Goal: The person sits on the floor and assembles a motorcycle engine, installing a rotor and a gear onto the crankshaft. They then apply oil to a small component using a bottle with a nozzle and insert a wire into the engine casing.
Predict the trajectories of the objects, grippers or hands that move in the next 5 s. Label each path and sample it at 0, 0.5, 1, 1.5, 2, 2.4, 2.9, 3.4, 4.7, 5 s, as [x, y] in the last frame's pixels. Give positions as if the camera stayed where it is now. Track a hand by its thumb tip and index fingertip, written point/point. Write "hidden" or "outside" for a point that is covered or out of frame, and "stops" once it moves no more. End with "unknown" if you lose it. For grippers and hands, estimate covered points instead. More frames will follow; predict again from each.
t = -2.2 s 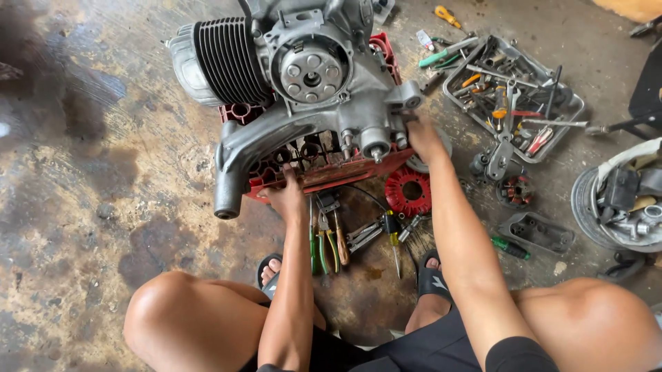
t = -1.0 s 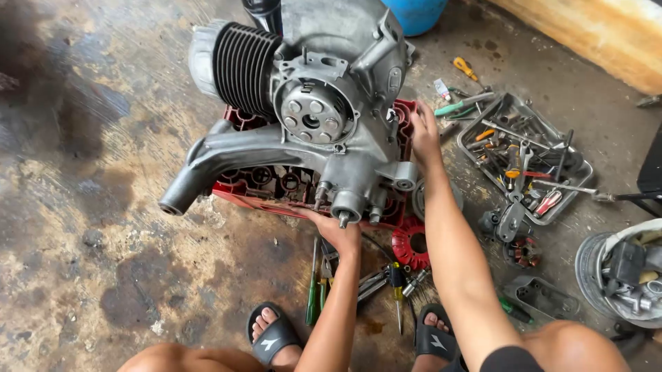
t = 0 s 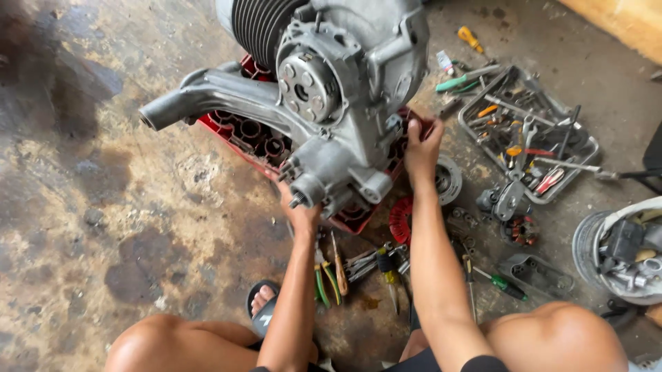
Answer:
silver motorcycle engine: [321, 93] [330, 88] [328, 88] [334, 88] [330, 86] [319, 82] [321, 84] [338, 94] [329, 111] [319, 111]
red plastic crate: [305, 150] [318, 140] [318, 138] [320, 146] [317, 143] [313, 141] [314, 142] [314, 153] [315, 173] [327, 172]
left hand: [315, 183]/[277, 165] [302, 169]/[296, 147] [312, 182]/[288, 167] [284, 170]/[274, 152] [259, 158]/[264, 160] [233, 165]/[212, 180] [300, 175]/[268, 192] [288, 181]/[243, 180] [208, 199]/[216, 186] [325, 166]/[330, 163]
right hand: [413, 121]/[427, 118] [419, 125]/[432, 123] [406, 134]/[423, 132] [390, 159]/[412, 164] [366, 178]/[388, 188] [378, 145]/[399, 138] [361, 131]/[357, 114] [362, 163]/[364, 147] [328, 196]/[333, 183] [390, 172]/[372, 179]

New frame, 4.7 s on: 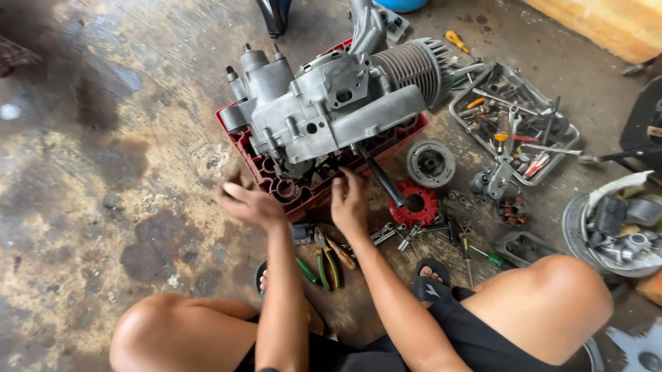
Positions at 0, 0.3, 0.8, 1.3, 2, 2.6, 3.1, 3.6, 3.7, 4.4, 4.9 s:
silver motorcycle engine: [336, 101] [329, 97] [338, 101] [337, 91] [335, 76] [334, 81] [336, 88] [338, 99] [338, 93] [332, 97] [332, 97]
left hand: [225, 179]/[231, 170] [339, 141]/[338, 146] [347, 138]/[344, 133] [347, 123]/[363, 150] [338, 106]/[357, 120] [341, 112]/[358, 124] [347, 117]/[357, 130] [343, 134]/[355, 149] [340, 141]/[353, 152] [333, 189]/[332, 188] [335, 194]/[335, 195]
right hand: [337, 179]/[340, 169] [392, 159]/[374, 167] [372, 167]/[370, 162] [373, 175]/[371, 172] [389, 161]/[379, 173] [396, 147]/[407, 144] [386, 154]/[400, 153] [372, 175]/[371, 171] [369, 181]/[367, 183] [368, 168]/[356, 173] [371, 175]/[360, 180]

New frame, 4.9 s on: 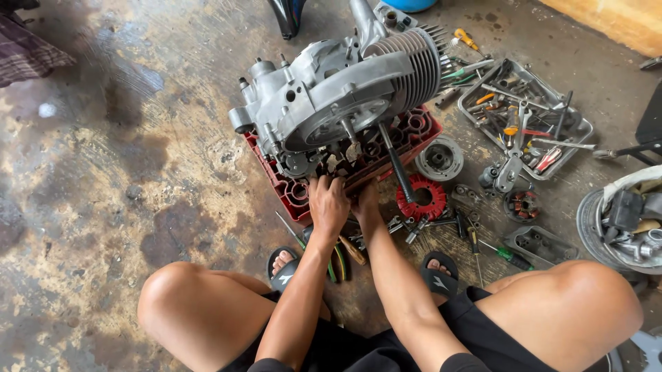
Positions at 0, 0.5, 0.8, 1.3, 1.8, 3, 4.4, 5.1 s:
left hand: [341, 183]/[341, 184] [387, 195]/[385, 190] [432, 224]/[432, 214] [439, 215]/[437, 214] [477, 179]/[472, 191] [437, 194]/[441, 197] [457, 192]/[454, 191] [454, 192]/[452, 193]
right hand: [378, 167]/[368, 174] [391, 184]/[381, 190] [449, 199]/[454, 199] [555, 232]/[532, 224] [480, 204]/[482, 190] [478, 200]/[479, 200] [470, 195]/[472, 194] [491, 181]/[513, 187]

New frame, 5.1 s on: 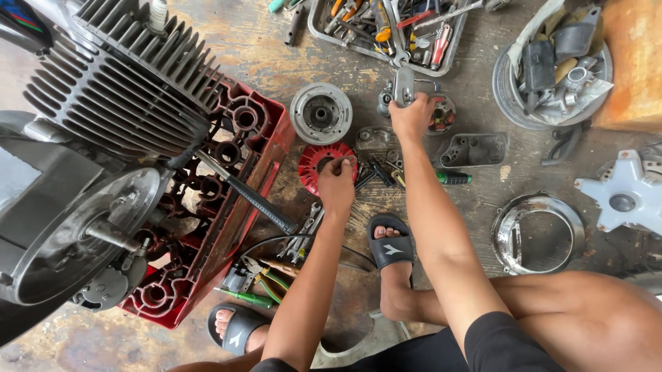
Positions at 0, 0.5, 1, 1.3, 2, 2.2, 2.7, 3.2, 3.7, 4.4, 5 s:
gray oval metal cover: [403, 88] [369, 101] [339, 110] stops
small metal carburetor: [388, 101] [388, 101] [388, 101] [395, 102] [397, 104] [406, 95] [373, 188] [334, 229] stops
small round filter ring: [344, 160] [330, 159] [326, 164] [337, 156] [365, 136] [374, 132] [340, 195] [327, 227] [324, 230] [323, 249] [326, 250]
left hand: [347, 161]/[347, 160] [324, 164]/[327, 161] [321, 167]/[322, 166] [339, 155]/[340, 155] [361, 138]/[363, 138] [369, 138]/[370, 137] [331, 201]/[336, 200] [319, 236]/[319, 233] [321, 235]/[311, 231] [308, 250]/[313, 244] [319, 253]/[325, 253]
right hand: [390, 103]/[415, 96] [358, 117]/[379, 104] [332, 125]/[357, 106] [398, 110]/[412, 99] [407, 105]/[409, 104] [420, 93]/[420, 93] [392, 185]/[391, 187] [353, 232]/[353, 228] [346, 235]/[349, 228] [351, 231]/[352, 227] [354, 231]/[354, 227]

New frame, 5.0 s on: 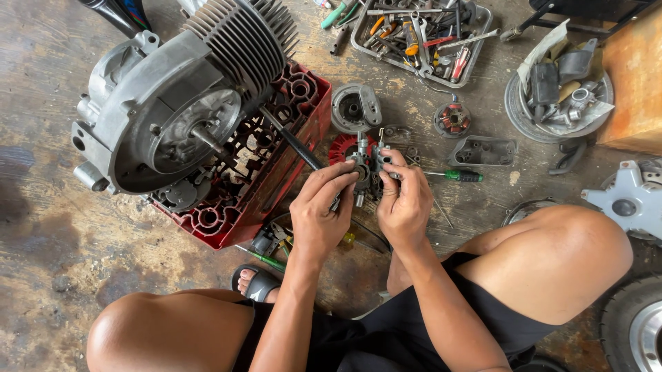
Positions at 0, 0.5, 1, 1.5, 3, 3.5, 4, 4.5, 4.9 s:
small round filter ring: [360, 174] [358, 175] [357, 176] [356, 178] [357, 176] [357, 177] [356, 181] [352, 185] [351, 187]
left hand: [353, 179]/[359, 173] [359, 180]/[356, 167] [360, 186]/[349, 157] [375, 182]/[351, 165] [358, 181]/[362, 167] [361, 180]/[360, 169] [337, 175]/[337, 141] [348, 193]/[338, 149] [354, 195]/[346, 151]
right hand: [383, 168]/[383, 167] [382, 168]/[383, 169] [382, 169]/[384, 169] [379, 171]/[380, 171] [382, 170]/[383, 171] [382, 171]/[383, 171] [379, 172]/[380, 170] [357, 181]/[359, 178] [356, 182]/[360, 182]

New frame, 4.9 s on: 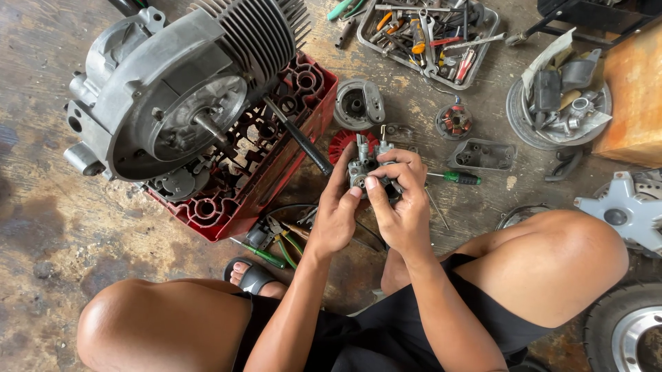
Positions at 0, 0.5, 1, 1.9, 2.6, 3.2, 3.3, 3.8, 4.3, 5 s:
small round metal cap: hidden hidden hidden hidden [397, 159] [363, 183] [362, 181] [359, 180] [363, 182] [350, 177]
left hand: [361, 191]/[353, 146] [350, 187]/[351, 158] [355, 182]/[354, 157] [372, 189]/[355, 159] [386, 191]/[363, 150] [384, 200]/[362, 145] [369, 193]/[356, 145] [364, 185]/[350, 146] [371, 187]/[364, 151] [355, 179]/[353, 161]
right hand: [366, 178]/[369, 178] [355, 181]/[361, 184] [443, 96]/[440, 92] [389, 132]/[394, 130] [404, 168]/[407, 156] [373, 179]/[376, 183] [372, 178]/[375, 182] [374, 177]/[378, 176] [377, 179]/[382, 176] [397, 133]/[400, 134]

